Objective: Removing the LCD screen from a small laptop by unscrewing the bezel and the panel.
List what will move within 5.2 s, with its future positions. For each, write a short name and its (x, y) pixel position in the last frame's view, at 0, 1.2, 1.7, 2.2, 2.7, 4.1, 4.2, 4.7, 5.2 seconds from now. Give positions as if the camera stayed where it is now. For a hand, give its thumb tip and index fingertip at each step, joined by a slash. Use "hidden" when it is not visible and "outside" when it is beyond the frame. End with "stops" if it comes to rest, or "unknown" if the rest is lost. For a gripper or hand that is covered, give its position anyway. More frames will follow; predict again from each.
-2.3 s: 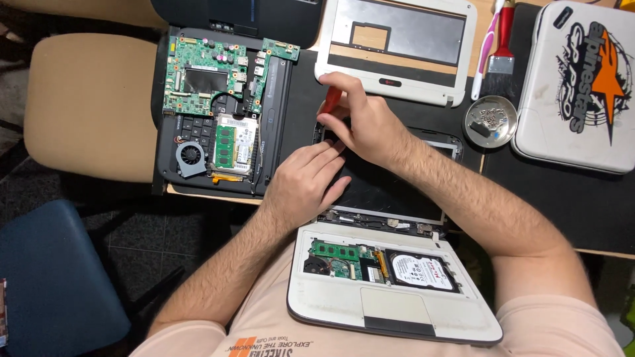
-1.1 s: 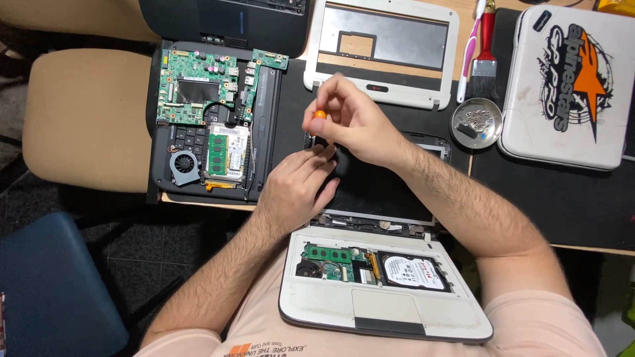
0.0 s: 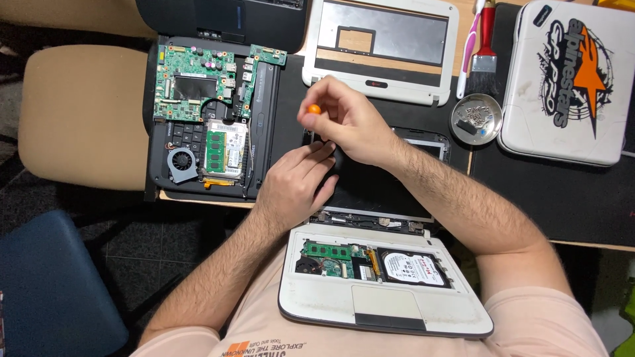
orange and red screwdriver: (314, 113) (400, 93) (531, 93) (545, 104) (471, 205) (465, 223) (464, 222) (463, 229) (465, 223)
right hand: (300, 118)/(302, 103) (422, 79)/(402, 74) (503, 93)/(508, 91) (522, 97)/(521, 100) (450, 212)/(514, 191) (475, 234)/(484, 228) (478, 232)/(485, 223) (470, 244)/(476, 218) (480, 228)/(466, 218)

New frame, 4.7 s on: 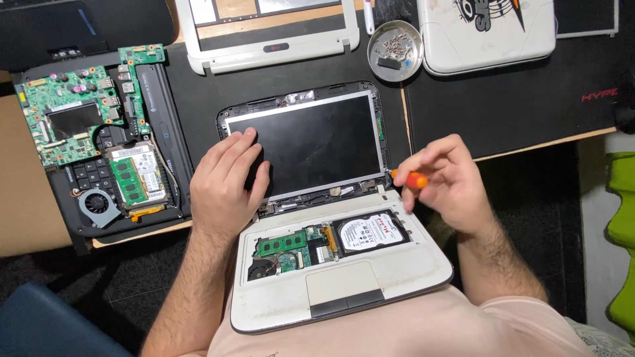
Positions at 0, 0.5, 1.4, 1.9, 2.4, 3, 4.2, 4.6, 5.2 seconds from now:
orange and red screwdriver: (408, 178) (409, 171) (412, 168) (412, 160) (409, 161) (409, 175) (407, 164) stops
left hand: (266, 159)/(260, 147) (265, 159)/(259, 147) (265, 159)/(259, 147) (264, 160)/(258, 147) (264, 160)/(258, 147) (265, 159)/(259, 147) (336, 185)/(361, 158) (349, 185)/(373, 167) (348, 186)/(372, 167)
right hand: (417, 192)/(419, 162) (423, 172)/(411, 165) (422, 175)/(415, 150) (447, 154)/(416, 139) (439, 154)/(410, 149) (412, 182)/(416, 164) (424, 162)/(404, 150) (420, 167)/(405, 141) (415, 167)/(407, 148)

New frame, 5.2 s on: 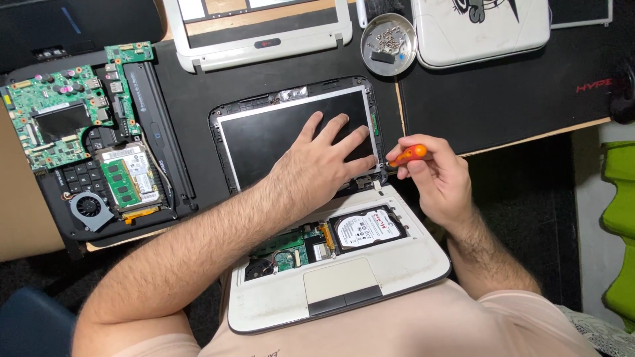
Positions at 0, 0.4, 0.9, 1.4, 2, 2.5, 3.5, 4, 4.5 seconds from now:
orange and red screwdriver: (405, 157) (407, 163) (404, 166) (403, 160) (403, 159) (411, 157) (380, 49) (247, 181) (246, 185)
left hand: (344, 181)/(368, 161) (343, 182)/(368, 160) (344, 182)/(368, 161) (344, 181)/(369, 161) (344, 182)/(369, 161) (344, 181)/(369, 161) (244, 175)/(241, 151) (240, 202)/(236, 178) (238, 205)/(238, 180)
right hand: (411, 160)/(402, 142) (425, 168)/(399, 152) (413, 173)/(417, 157) (428, 156)/(402, 144) (392, 163)/(403, 143) (400, 157)/(412, 142) (355, 67)/(376, 35) (245, 193)/(242, 175) (248, 195)/(240, 178)

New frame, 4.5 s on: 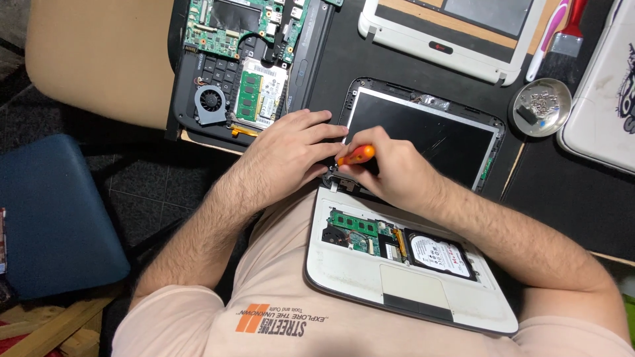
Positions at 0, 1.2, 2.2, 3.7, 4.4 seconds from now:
orange and red screwdriver: (353, 157) (372, 185) (368, 177) (615, 107) outside
left hand: (324, 169)/(340, 148) (323, 167)/(334, 150) (321, 166)/(335, 147) (334, 158)/(342, 144) (351, 139)/(354, 135)
right hand: (347, 166)/(354, 147) (324, 195)/(327, 171) (331, 190)/(324, 163) (542, 110)/(513, 92) outside

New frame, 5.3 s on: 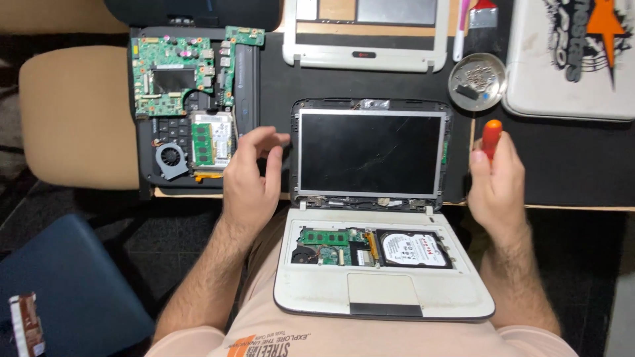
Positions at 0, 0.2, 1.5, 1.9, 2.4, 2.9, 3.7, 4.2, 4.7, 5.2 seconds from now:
LCD panel: (371, 154) (371, 154) (374, 157) (372, 137) (370, 107) (371, 110) (370, 110) (371, 114) (373, 121) (379, 146)
small white laptop: (374, 215) (374, 215) (374, 219) (371, 207) (364, 176) (366, 179) (366, 178) (366, 173) stops
left hand: (275, 148)/(274, 131) (277, 154)/(272, 132) (295, 189)/(287, 132) (285, 176)/(271, 113) (279, 145)/(261, 87) (281, 139)/(279, 60) (272, 136)/(302, 55) (299, 84)/(305, 68) (284, 126)/(282, 120) (283, 155)/(281, 153)
right hand: (481, 152)/(476, 157) (476, 154)/(479, 145) (446, 193)/(460, 157) (448, 176)/(467, 130) (444, 146)/(468, 102) (447, 150)/(476, 60) (442, 153)/(449, 58) (442, 151)/(459, 63) (448, 147)/(487, 74) (451, 161)/(461, 141)

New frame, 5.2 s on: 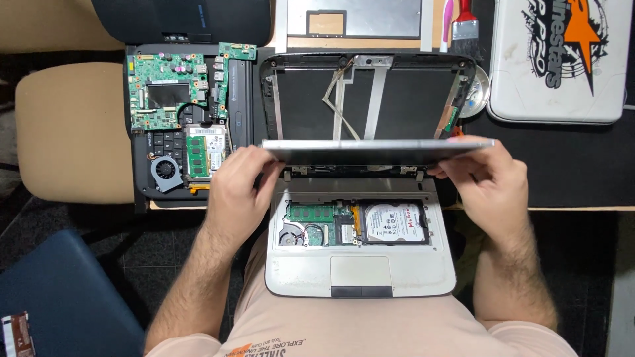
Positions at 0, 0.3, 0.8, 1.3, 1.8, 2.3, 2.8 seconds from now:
orange and red screwdriver: (457, 131) (457, 131) (457, 131) (471, 140) (497, 142) (441, 158) (436, 159)
LCD panel: (372, 152) (370, 194) (359, 204) stops
left hand: (279, 163)/(277, 162) (273, 186)/(285, 178) (274, 186)/(281, 181) (283, 174)/(283, 168) (381, 167)/(365, 160) (381, 156)/(364, 158) (378, 154)/(364, 158)
right hand: (443, 164)/(451, 145) (448, 192)/(455, 184) (436, 193)/(441, 194) (472, 163)/(473, 156) (476, 162)/(484, 156) (404, 170)/(427, 161) (398, 174)/(425, 164)

